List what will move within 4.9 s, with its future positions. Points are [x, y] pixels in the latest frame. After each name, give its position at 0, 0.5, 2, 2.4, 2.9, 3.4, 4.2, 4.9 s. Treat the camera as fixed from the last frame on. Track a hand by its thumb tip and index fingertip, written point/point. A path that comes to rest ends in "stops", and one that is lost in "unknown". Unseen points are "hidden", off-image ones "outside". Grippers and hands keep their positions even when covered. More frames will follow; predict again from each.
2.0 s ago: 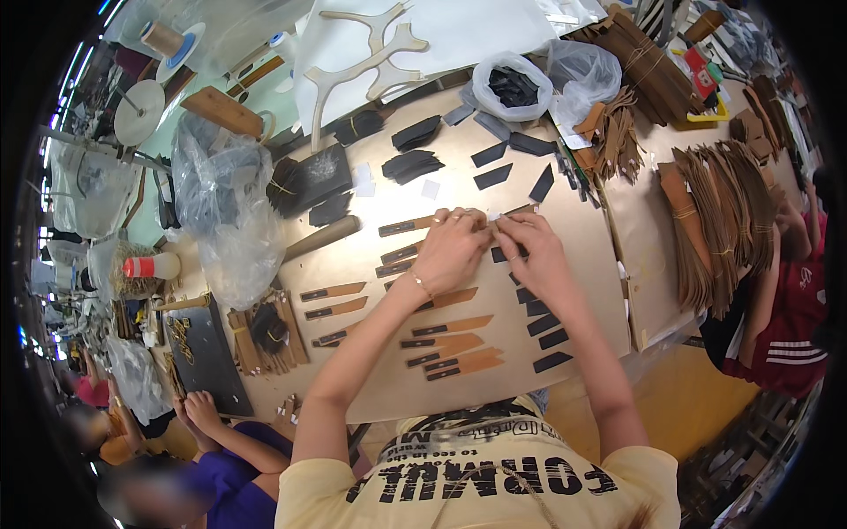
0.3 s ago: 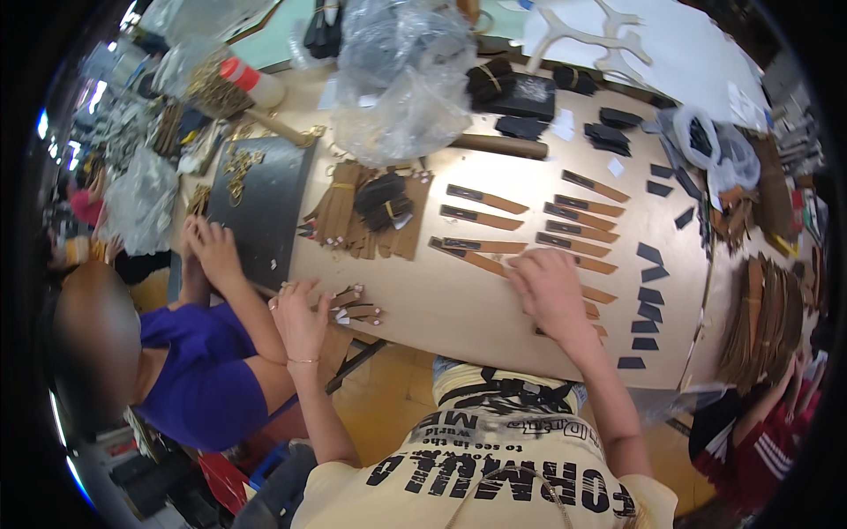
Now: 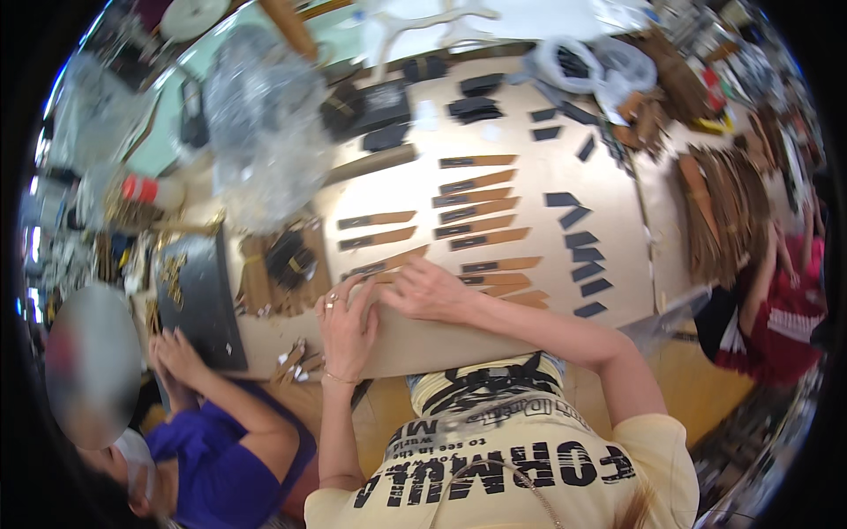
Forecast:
brown leather strap: [381, 278] [434, 272] [528, 209] [547, 193] [543, 184] [542, 187] [546, 184] [548, 182]
left hand: [372, 309]/[371, 283] [441, 301]/[441, 279] [546, 210]/[546, 200] [538, 196]/[536, 179] [532, 189]/[530, 188] stops
right hand: [401, 299]/[395, 287] [490, 245]/[477, 224] [561, 203]/[559, 179] [559, 191]/[557, 177] [552, 182]/[554, 158] [554, 181]/[559, 159] [559, 183]/[563, 161] [566, 178]/[575, 159]

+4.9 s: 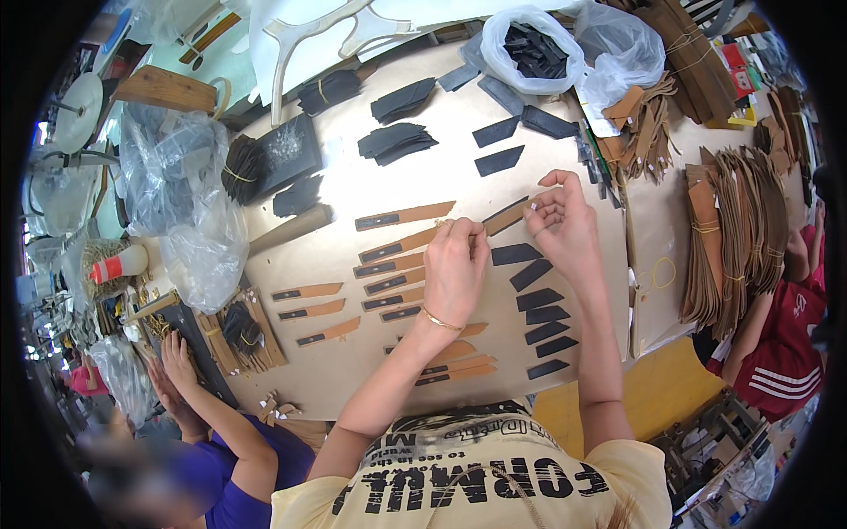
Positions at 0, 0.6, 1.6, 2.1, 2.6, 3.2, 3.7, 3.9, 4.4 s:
brown leather strap: [504, 220] [503, 218] [499, 215] [501, 210] [499, 209] [495, 215] [520, 196] [525, 230] [288, 401]
left hand: [481, 232]/[476, 231] [480, 228]/[475, 229] [491, 232]/[483, 223] [425, 181]/[421, 167] [460, 237]/[485, 226] [441, 198]/[466, 180] [499, 215]/[491, 206] [513, 242]/[507, 238] [280, 406]/[277, 401]
right hand: [529, 211]/[543, 184] [525, 222]/[525, 200] [506, 209]/[510, 211] [505, 210]/[512, 217] [505, 210]/[508, 212] [500, 247]/[491, 228] [524, 198]/[526, 185] [531, 231]/[534, 224] [375, 339]/[361, 325]

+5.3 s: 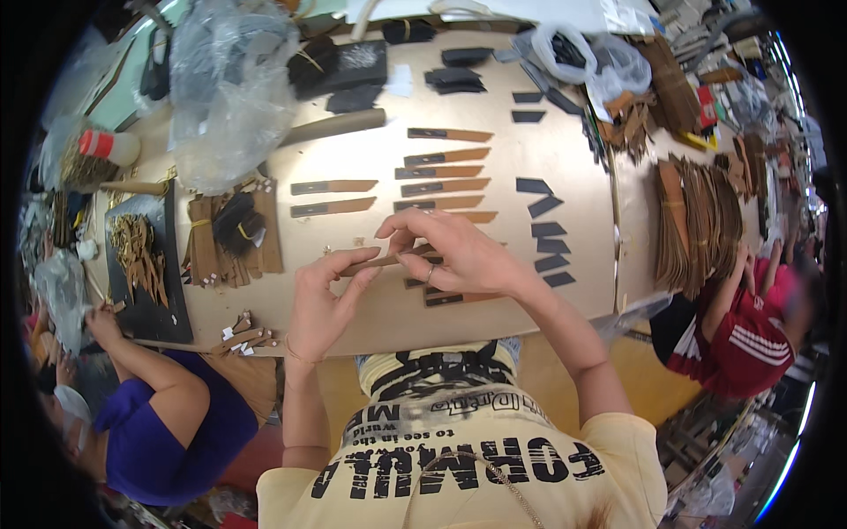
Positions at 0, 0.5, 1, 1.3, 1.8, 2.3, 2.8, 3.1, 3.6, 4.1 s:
brown leather strap: [390, 259] [442, 222] [512, 226] [516, 187] stops
black angled patch: [533, 186] [521, 181] [521, 168] stops
left hand: [371, 269]/[370, 250] [415, 236]/[425, 223] [501, 220]/[509, 216] [505, 179]/[500, 172] [499, 175]/[491, 171] [497, 174]/[492, 169] [497, 181]/[505, 170] [495, 195]/[506, 179] [494, 194]/[503, 178] [500, 186]/[506, 177]
right hand: [405, 263]/[383, 235] [503, 216]/[524, 181] [536, 224]/[531, 190] [532, 184]/[532, 166] [531, 174]/[542, 146] [532, 172]/[542, 145] [529, 175]/[542, 146] [530, 175]/[542, 148] [553, 176]/[564, 159] [551, 187]/[543, 181]

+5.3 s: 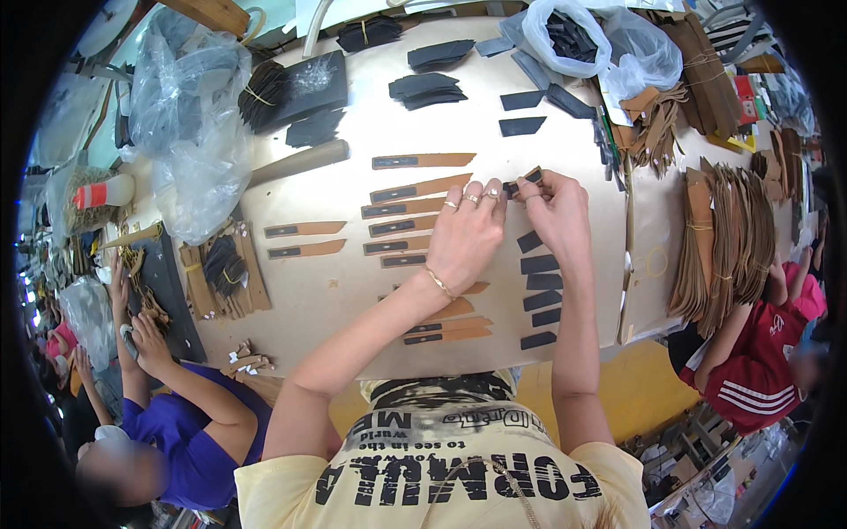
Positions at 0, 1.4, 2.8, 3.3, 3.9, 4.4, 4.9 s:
brown leather strap: [519, 186] [521, 181] [484, 208] [247, 338] hidden hidden hidden
brown leather strap: [306, 229] [306, 229] [306, 229] [306, 229] [309, 243] [437, 275] [508, 293]
left hand: [490, 215]/[498, 194] [472, 205]/[487, 196] [469, 227]/[466, 211] [229, 325]/[220, 318] [310, 231]/[308, 211] [429, 269]/[446, 247] [487, 298]/[515, 259]
right hand: [523, 179]/[526, 193] [521, 176]/[523, 187] [531, 220]/[534, 192] [396, 220]/[400, 209] [318, 237]/[296, 205] [507, 262]/[526, 219] [527, 313]/[526, 290]

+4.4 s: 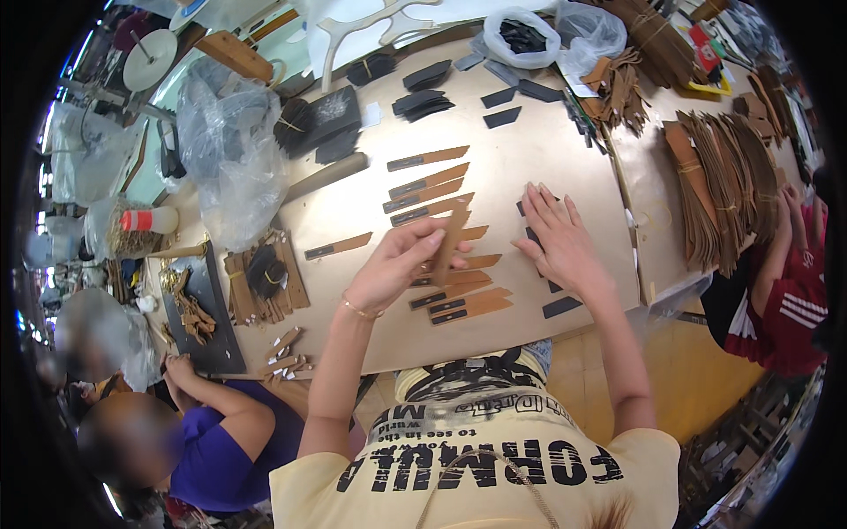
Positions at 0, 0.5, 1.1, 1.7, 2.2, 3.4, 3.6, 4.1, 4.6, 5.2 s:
brown leather strap: [449, 245] [511, 246] [530, 268] [536, 252] [526, 214] [522, 214] [522, 214] [529, 212] stops
left hand: [440, 237]/[455, 223] [495, 256]/[509, 212] [500, 264]/[512, 249] [514, 258]/[513, 245] [514, 220]/[512, 214] [501, 221]/[501, 217] [500, 224]/[505, 219] [504, 239]/[513, 216] stops
right hand: [516, 239]/[527, 200] [534, 264]/[526, 239] [538, 275]/[545, 263] [539, 248]/[540, 238] [536, 213]/[538, 204] [532, 213]/[541, 204] [533, 211]/[542, 203] [532, 214]/[538, 199] [560, 198]/[565, 178] [562, 213]/[554, 199]

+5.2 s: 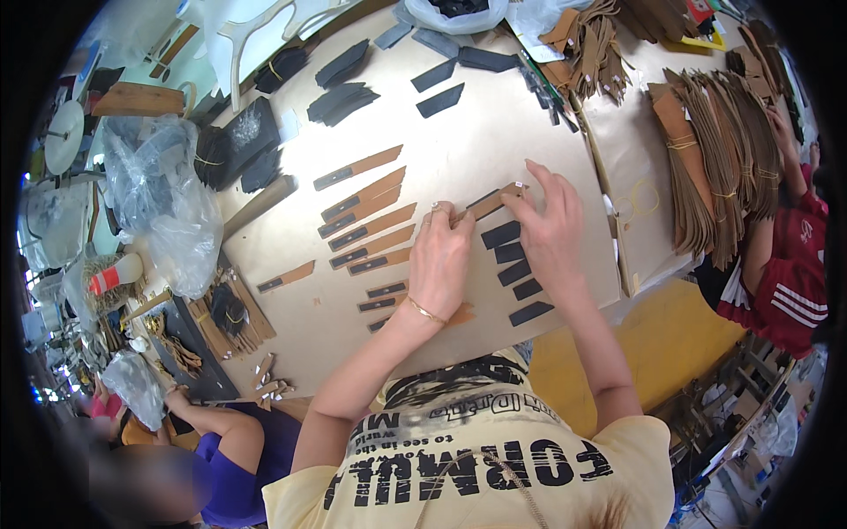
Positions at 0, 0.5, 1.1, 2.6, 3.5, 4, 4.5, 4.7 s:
brown leather strap: [488, 204] [488, 202] [488, 203] [495, 197] [484, 204] [496, 180] [437, 234] [273, 334]
left hand: [458, 240]/[466, 214] [467, 214]/[469, 199] [477, 227]/[478, 214] [450, 227]/[462, 211] [452, 221]/[464, 212] [484, 221]/[482, 205] [423, 256]/[412, 244] [277, 345]/[272, 340]
right hand: [527, 205]/[516, 191] [480, 230]/[481, 194] [496, 196]/[500, 192] [493, 193]/[497, 189] [501, 238]/[487, 211] [513, 185]/[510, 153] [472, 230]/[470, 212] [371, 386]/[353, 381]

